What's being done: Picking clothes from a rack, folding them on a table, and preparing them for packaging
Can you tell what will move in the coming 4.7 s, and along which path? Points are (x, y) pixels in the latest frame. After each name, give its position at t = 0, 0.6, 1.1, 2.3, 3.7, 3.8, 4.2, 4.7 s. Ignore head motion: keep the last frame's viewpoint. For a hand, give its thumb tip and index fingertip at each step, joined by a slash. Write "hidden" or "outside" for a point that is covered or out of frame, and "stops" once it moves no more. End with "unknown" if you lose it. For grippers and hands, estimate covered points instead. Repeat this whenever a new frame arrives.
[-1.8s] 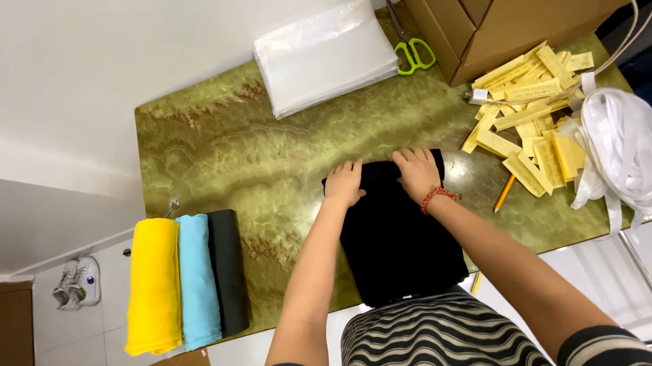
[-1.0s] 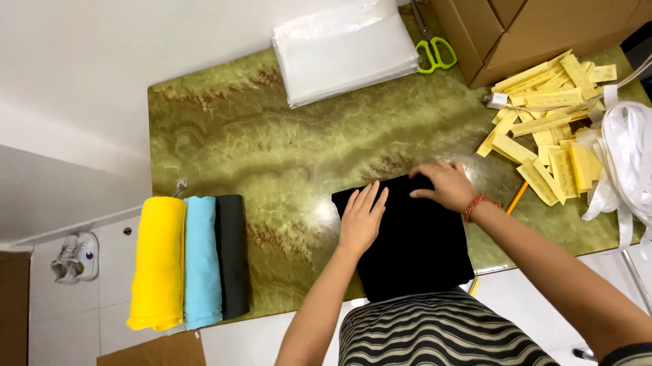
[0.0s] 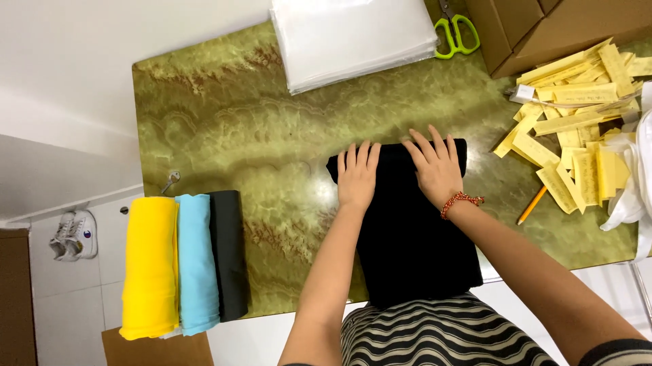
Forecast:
black garment: (410, 219) (411, 227) (416, 233) (400, 206) (398, 233) (398, 235) (409, 239) (397, 222)
left hand: (368, 169)/(377, 143) (371, 186)/(379, 161) (375, 193)/(383, 185) (369, 153)/(376, 127) (373, 196)/(381, 176) (377, 201)/(384, 184) (395, 238)/(392, 213) (396, 224)/(380, 177)
right hand: (419, 167)/(405, 139) (411, 179)/(406, 155) (410, 198)/(401, 159) (404, 162)/(389, 137) (398, 215)/(390, 187) (401, 219)/(394, 194) (407, 221)/(400, 180) (413, 208)/(397, 182)

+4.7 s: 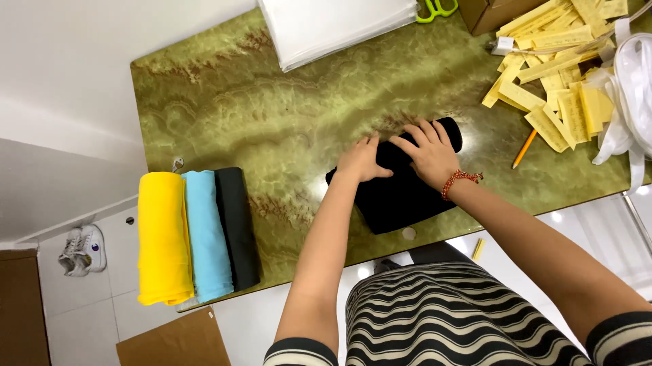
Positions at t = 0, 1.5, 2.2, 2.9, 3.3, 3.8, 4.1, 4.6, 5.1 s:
black garment: (397, 178) (382, 154) (439, 142) (514, 108) (514, 118) (516, 112) (532, 112) stops
left hand: (396, 177)/(377, 137) (386, 172)/(364, 145) (433, 148)/(444, 118) (488, 130)/(533, 96) (486, 132)/(524, 95) (460, 134)/(481, 100) (522, 133)/(540, 87) outside unknown
right hand: (412, 163)/(394, 137) (398, 159)/(389, 125) (451, 168)/(460, 131) (516, 145)/(550, 107) (512, 142)/(552, 101) (510, 139)/(548, 97) (550, 150)/(607, 113) outside unknown

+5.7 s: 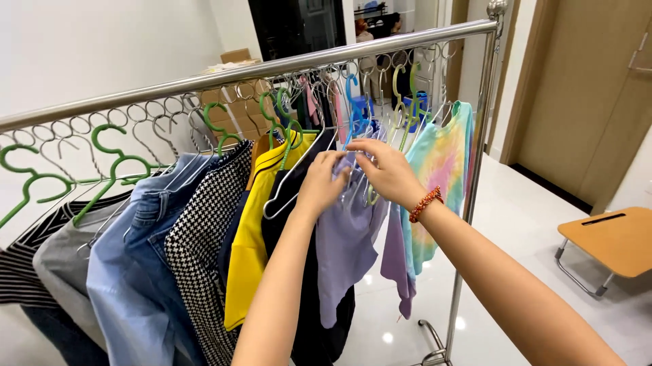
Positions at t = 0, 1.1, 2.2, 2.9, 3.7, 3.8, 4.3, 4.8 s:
lavender shorts: (348, 229) (355, 246) (353, 320) outside outside outside outside outside
blue plastic hanger: (356, 122) (354, 137) (366, 156) (366, 156) hidden hidden hidden hidden
left hand: (349, 170)/(346, 155) (344, 228)/(338, 223) (344, 222)/(341, 221) (368, 352)/outside unknown
right hand: (358, 156)/(346, 146) (351, 162)/(347, 147) (395, 164)/(387, 154) outside/(399, 337) outside outside outside outside

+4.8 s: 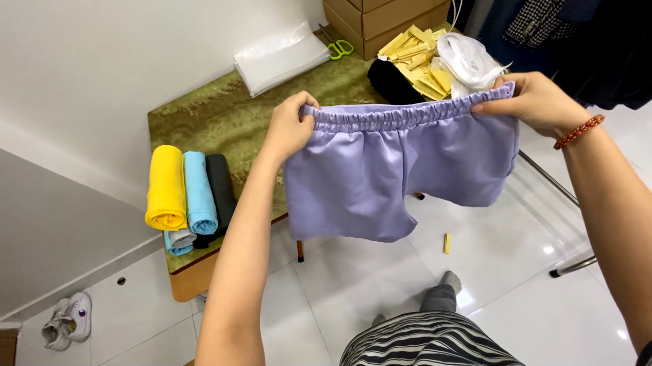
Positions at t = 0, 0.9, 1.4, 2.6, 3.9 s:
lavender shorts: (400, 165) (432, 228) (399, 220) (385, 191) (289, 26)
left hand: (303, 118)/(316, 113) (331, 131)/(342, 133) (382, 136)/(374, 111) (356, 131)/(361, 105) (270, 65)/(268, 51)
right hand: (476, 111)/(486, 105) (461, 227)/(471, 211) (399, 181)/(406, 173) (398, 135)/(400, 126) (328, 57)/(320, 42)

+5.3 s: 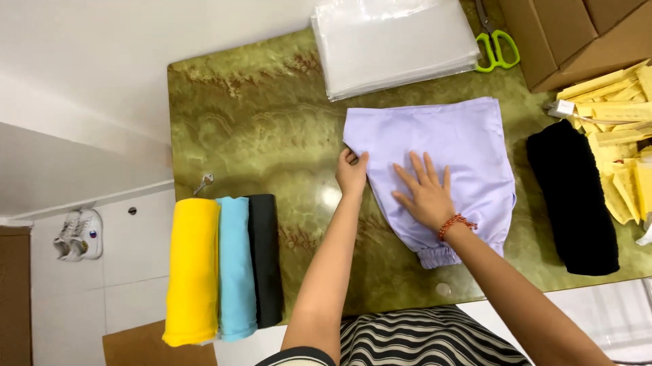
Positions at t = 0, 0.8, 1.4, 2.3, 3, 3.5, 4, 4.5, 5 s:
lavender shorts: (436, 173) (419, 174) (419, 172) (418, 166) (419, 153) (411, 165) (413, 168) (422, 163) (423, 162)
left hand: (366, 152)/(348, 149) (374, 162)/(369, 141) (395, 211)/(383, 162) (409, 228)/(398, 173) (407, 209)/(396, 195) (396, 194)/(385, 193) (357, 163)/(335, 147) (397, 181)/(388, 169) (382, 183)/(372, 187)
right hand: (393, 193)/(394, 166) (412, 237)/(416, 215) (438, 251)/(420, 238) (426, 238)/(425, 224) (427, 195)/(426, 192) (425, 194)/(422, 185) (410, 225)/(404, 201) (412, 208)/(409, 195) (424, 182)/(442, 178)

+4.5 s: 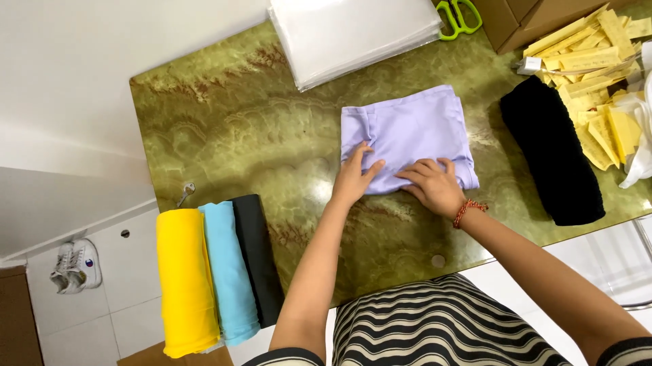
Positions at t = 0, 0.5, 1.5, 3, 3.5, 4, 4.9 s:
lavender shorts: (407, 140) (408, 139) (406, 150) (424, 159) (501, 146) (509, 150) (507, 161)
left hand: (384, 162)/(373, 151) (371, 167)/(361, 172) (379, 190)/(365, 165) (376, 126)/(362, 115) (413, 178)/(409, 151) (416, 181)/(410, 153) (389, 197)/(378, 170)
right hand: (404, 187)/(399, 174) (412, 159)/(430, 152) (428, 170)/(427, 149) (447, 192)/(446, 169) (503, 187)/(520, 172) (491, 166)/(498, 135) (424, 184)/(427, 161)

